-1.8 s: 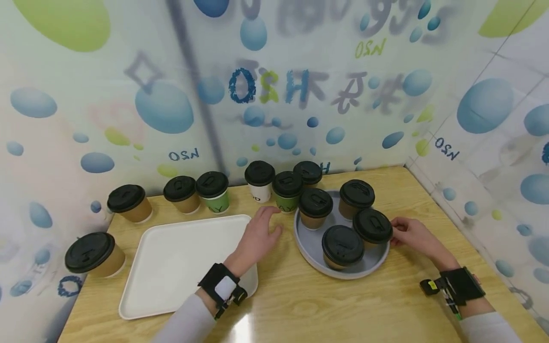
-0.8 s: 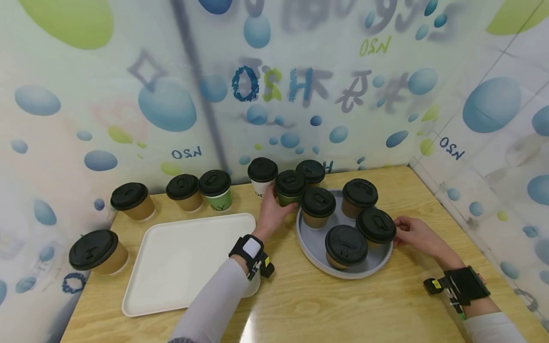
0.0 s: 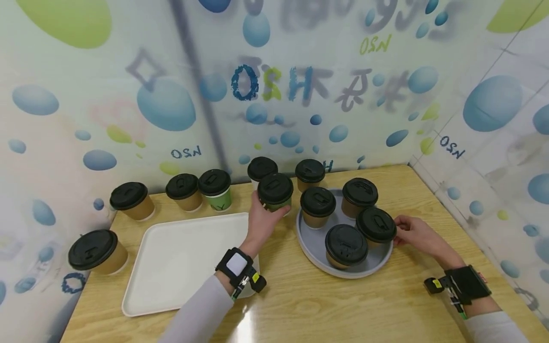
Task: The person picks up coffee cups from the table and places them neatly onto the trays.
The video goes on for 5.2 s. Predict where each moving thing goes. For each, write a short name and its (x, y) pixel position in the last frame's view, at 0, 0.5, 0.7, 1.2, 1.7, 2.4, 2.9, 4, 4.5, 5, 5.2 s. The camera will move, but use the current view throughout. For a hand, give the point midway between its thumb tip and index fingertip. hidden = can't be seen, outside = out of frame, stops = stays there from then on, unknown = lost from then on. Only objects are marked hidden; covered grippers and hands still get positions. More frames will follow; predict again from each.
green paper cup with black lid: (275, 192) (279, 216) (288, 222) (301, 221) (309, 216) (313, 217) (314, 217) (331, 201) (348, 188) (356, 184) (356, 184)
round gray tray with cups: (346, 235) (346, 236) (346, 236) (346, 235) (346, 235) (346, 235) (346, 235) (359, 219) (374, 203) (380, 198) (382, 199)
left hand: (273, 196) (278, 217) (289, 224) (300, 225) (304, 220) (308, 220) (308, 220) (315, 220) (331, 213) (341, 210) (333, 217)
right hand: (384, 229) (384, 231) (383, 231) (383, 231) (382, 231) (384, 232) (384, 232) (398, 224) (412, 210) (421, 202) (423, 201)

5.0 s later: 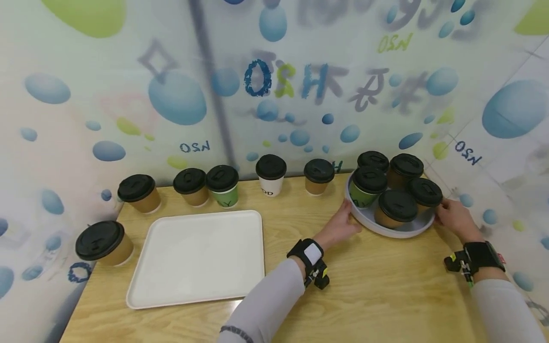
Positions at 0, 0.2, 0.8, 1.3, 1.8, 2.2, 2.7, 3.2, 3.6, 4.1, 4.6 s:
white rectangular tray: (199, 258) (199, 258) (199, 258) (200, 258) (203, 258) (219, 258) (230, 256) stops
small brown paper cup with black lid: (318, 176) (318, 176) (318, 176) (318, 176) (318, 176) (318, 176) (318, 176) (318, 176) (319, 177) (319, 177) (313, 187)
left hand: (350, 212) (341, 219) (268, 233) (254, 258) (259, 266) (276, 269) (287, 264) (281, 290) (281, 295) stops
right hand: (432, 208) (434, 207) (483, 197) (432, 191) (351, 198) (330, 193) (321, 187) (316, 181) (312, 179) (314, 179) (307, 187)

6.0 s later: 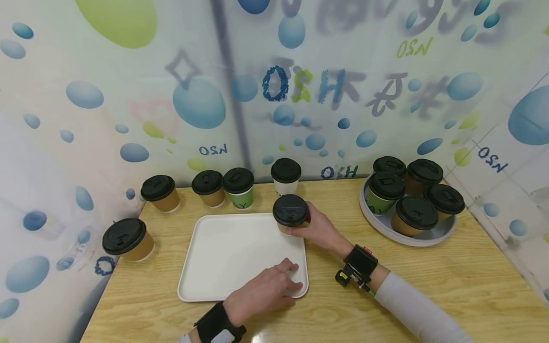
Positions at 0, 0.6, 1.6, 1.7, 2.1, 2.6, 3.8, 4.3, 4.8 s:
white rectangular tray: (244, 256) (246, 257) (266, 257) stops
small brown paper cup with black lid: (290, 214) (309, 214) stops
white paper cup with black lid: (286, 177) (286, 177) (286, 177) (286, 177) (286, 177) (286, 177) (280, 182) (276, 193) (269, 202)
left hand: (293, 298) (293, 298) (293, 265) (281, 242) (269, 193) (272, 184) (275, 182) (272, 194) (268, 202)
right hand: (286, 216) (299, 231) (319, 245) stops

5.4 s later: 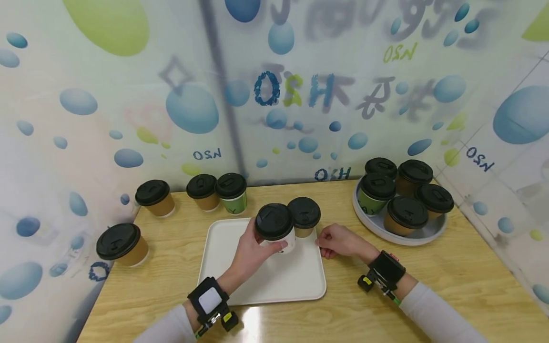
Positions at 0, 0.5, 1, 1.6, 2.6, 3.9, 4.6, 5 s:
white paper cup with black lid: (275, 229) (295, 251) (306, 255) stops
green paper cup with black lid: (232, 193) (232, 193) (232, 193) (232, 193) (232, 193) (231, 191) (236, 192) (242, 199)
left hand: (272, 228) (293, 249) (303, 254) (306, 255) (227, 208) (227, 192) (234, 193) (242, 200)

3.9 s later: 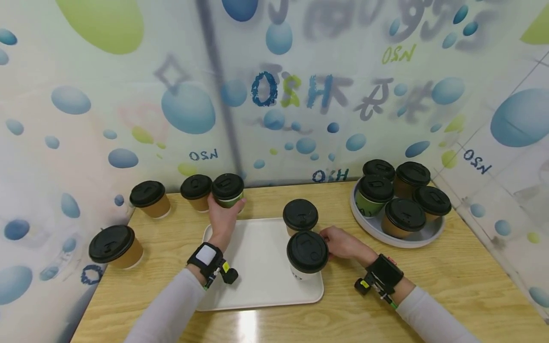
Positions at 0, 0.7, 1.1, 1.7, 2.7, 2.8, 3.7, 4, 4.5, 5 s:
green paper cup with black lid: (228, 192) (233, 194) (239, 201) (256, 215) (265, 219) stops
left hand: (224, 193) (230, 194) (239, 201) (254, 218) (260, 220) (260, 221) (227, 212) (190, 202) (188, 196) (193, 190)

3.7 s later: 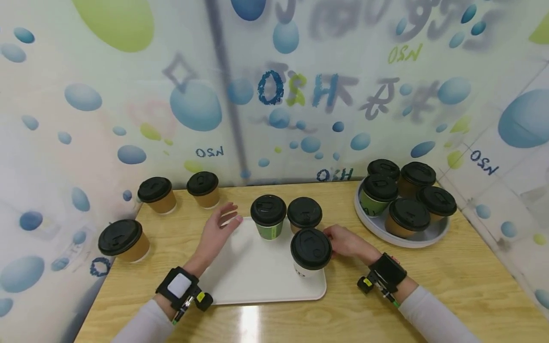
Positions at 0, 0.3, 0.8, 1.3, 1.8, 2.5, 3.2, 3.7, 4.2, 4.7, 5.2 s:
small brown paper cup with black lid: (204, 190) (204, 190) (204, 189) (203, 189) (207, 188) (222, 204) (232, 219) stops
left hand: (231, 209) (196, 198) (194, 192) (199, 187) (203, 187) (219, 204) (230, 221) (228, 223) (226, 223) (210, 225) (171, 219)

